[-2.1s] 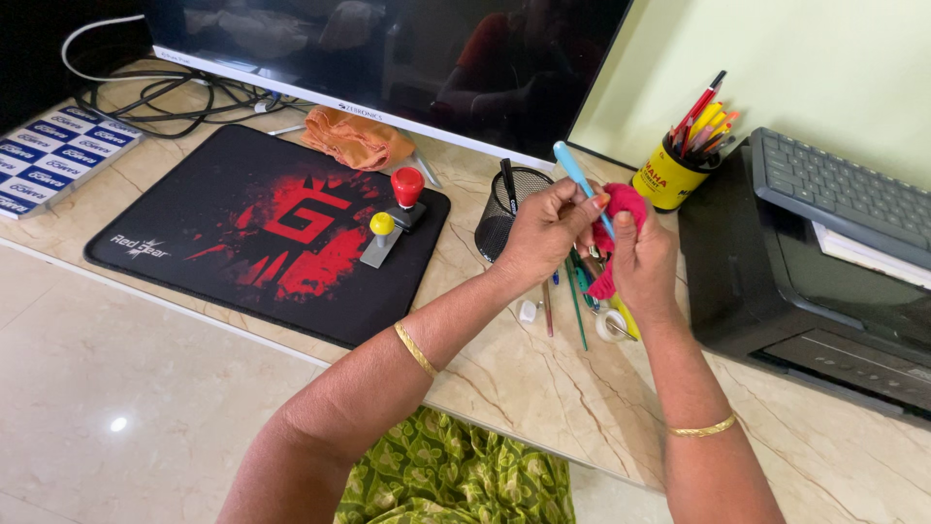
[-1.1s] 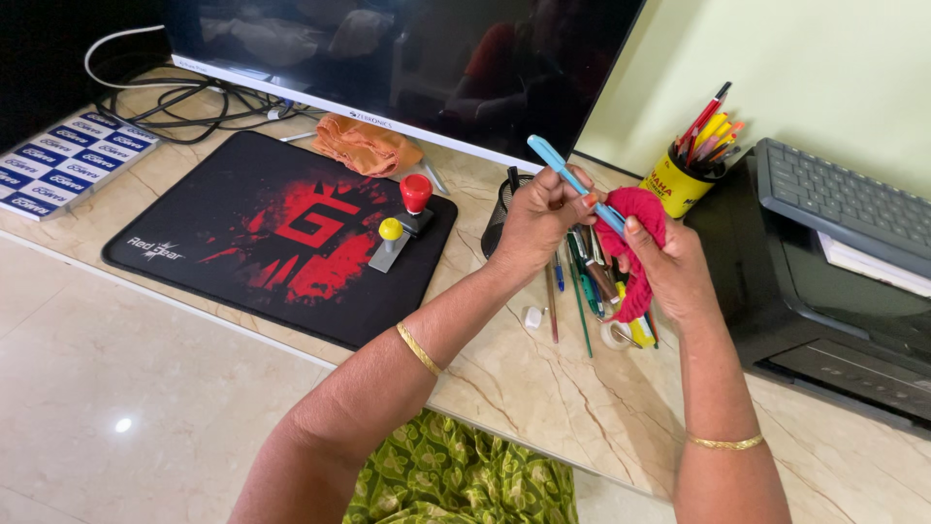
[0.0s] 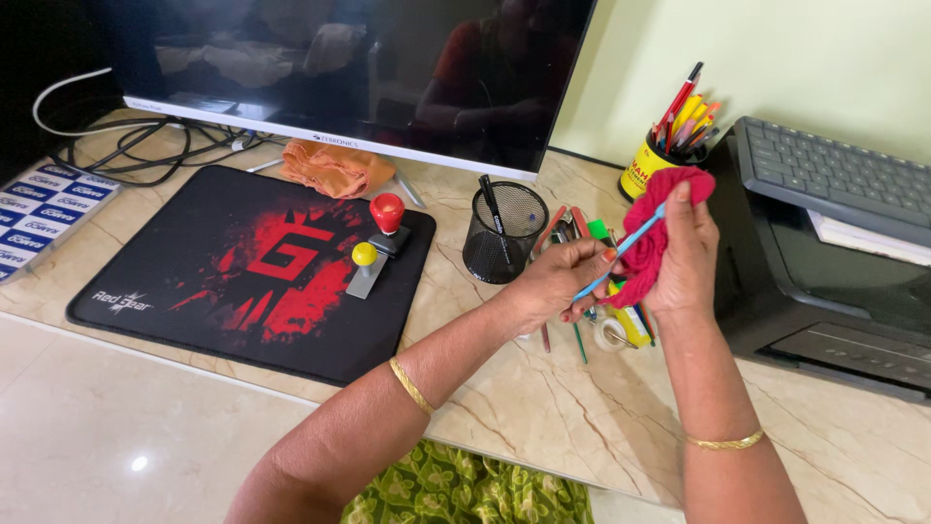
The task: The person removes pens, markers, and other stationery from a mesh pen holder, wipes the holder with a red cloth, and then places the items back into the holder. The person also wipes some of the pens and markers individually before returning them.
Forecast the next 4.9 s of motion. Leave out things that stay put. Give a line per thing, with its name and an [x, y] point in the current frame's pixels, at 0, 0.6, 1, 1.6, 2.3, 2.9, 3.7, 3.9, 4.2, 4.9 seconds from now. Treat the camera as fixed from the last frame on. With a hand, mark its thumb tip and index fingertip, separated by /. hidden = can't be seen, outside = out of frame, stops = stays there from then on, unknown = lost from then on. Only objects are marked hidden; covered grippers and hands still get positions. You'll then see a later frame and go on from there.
light blue pen: [623, 249] [637, 205] [661, 185] [556, 201] [500, 158] [488, 176] [485, 208] stops
red cloth: [653, 230] [618, 240] [632, 239] [593, 264] [616, 252] [551, 215] [516, 217] [504, 208] stops
left hand: [607, 252]/[615, 275] [601, 256]/[596, 256] [607, 260]/[590, 250] [559, 201]/[571, 205] [511, 170]/[510, 155] [489, 185]/[483, 175] [484, 195]/[476, 187] [483, 183]/[478, 183] [476, 186]/[472, 173] [476, 190]/[473, 159]
right hand: [687, 188]/[656, 193] [637, 203]/[616, 210] [648, 202]/[625, 207] [577, 248]/[573, 234] [636, 212]/[616, 212] [535, 205]/[545, 190] [504, 230]/[508, 205] [493, 225]/[500, 205] [501, 222]/[507, 191] [499, 224]/[490, 176]

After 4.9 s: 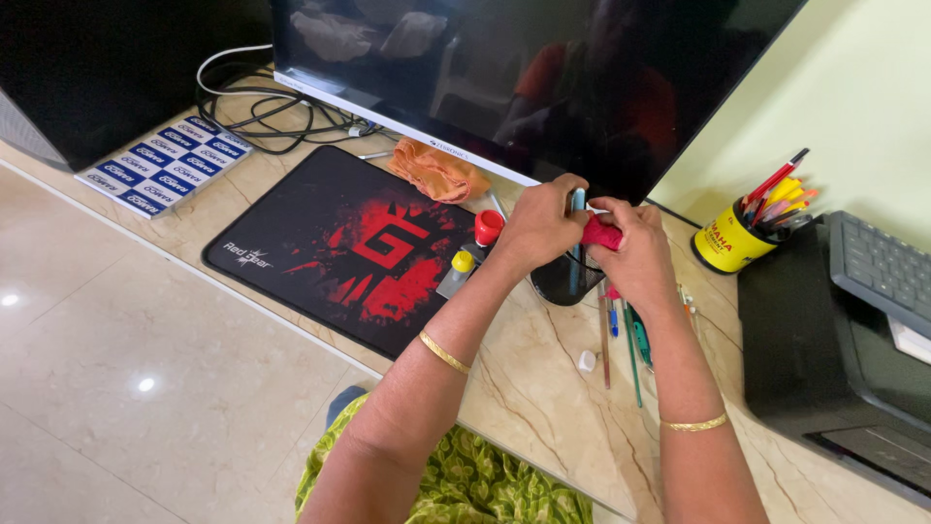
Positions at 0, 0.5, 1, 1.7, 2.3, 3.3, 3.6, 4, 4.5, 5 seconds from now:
light blue pen: [576, 230] [570, 247] [571, 257] [569, 268] [572, 257] stops
red cloth: [602, 239] [600, 252] [608, 265] [695, 265] [718, 324] [711, 342] [708, 339] [707, 340] [730, 318] [708, 319]
white translucent pen: hidden hidden hidden hidden hidden hidden hidden hidden [709, 313] [681, 294]
left hand: [582, 214]/[584, 184] [588, 232]/[591, 215] [585, 255]/[594, 239] [592, 258]/[591, 242] [668, 328]/[695, 322] [647, 326]/[656, 322] [676, 376]/[683, 360] [667, 368]/[663, 357] [694, 326]/[697, 319] [695, 326]/[684, 309]
right hand: [591, 250]/[595, 204] [586, 257]/[592, 222] [602, 276]/[592, 245] [697, 252]/[697, 233] [731, 314]/[743, 296] [708, 328]/[722, 316] [708, 336]/[723, 313] [702, 338]/[724, 314] [716, 312]/[720, 292] [696, 305]/[698, 290]

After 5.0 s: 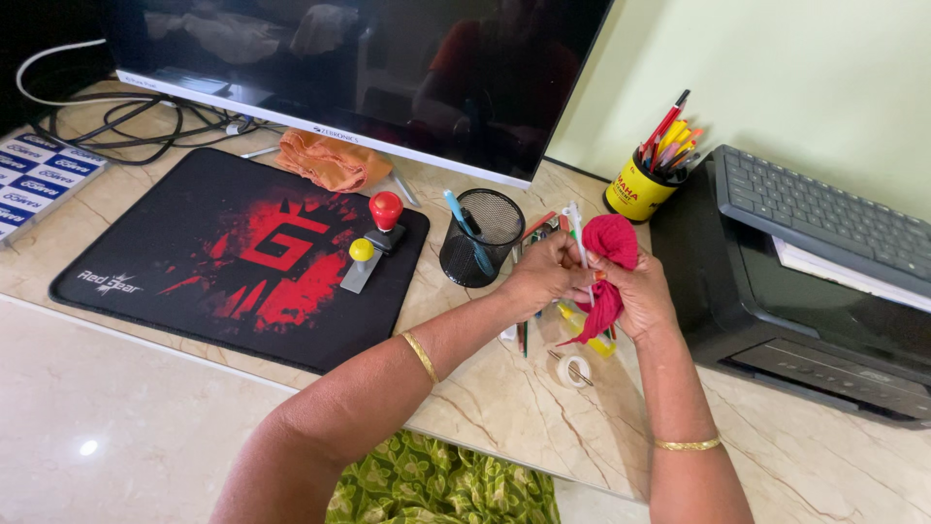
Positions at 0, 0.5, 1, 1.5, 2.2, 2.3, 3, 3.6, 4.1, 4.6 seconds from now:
red cloth: [607, 266] [611, 279] [633, 273] [614, 274] [607, 269] [616, 278] [646, 294] [623, 267] [633, 281] [597, 273]
white translucent pen: [580, 247] [604, 259] [600, 244] [598, 274] [590, 244] [598, 246] [576, 206] [605, 255] [583, 221] [482, 177]
left hand: [597, 275]/[586, 261] [597, 281]/[601, 276] [587, 259]/[600, 267] [599, 267]/[596, 292] [589, 239]/[596, 234] [587, 235]/[590, 233] [543, 170]/[548, 177] [600, 246]/[606, 245] [558, 179]/[563, 181] [492, 133]/[487, 132]
right hand: [594, 255]/[595, 241] [629, 231]/[608, 232] [682, 225]/[636, 227] [638, 229]/[609, 234] [591, 271]/[590, 271] [601, 277]/[597, 276] [631, 271]/[630, 290] [604, 257]/[604, 247] [615, 271]/[612, 265] [583, 252]/[581, 253]

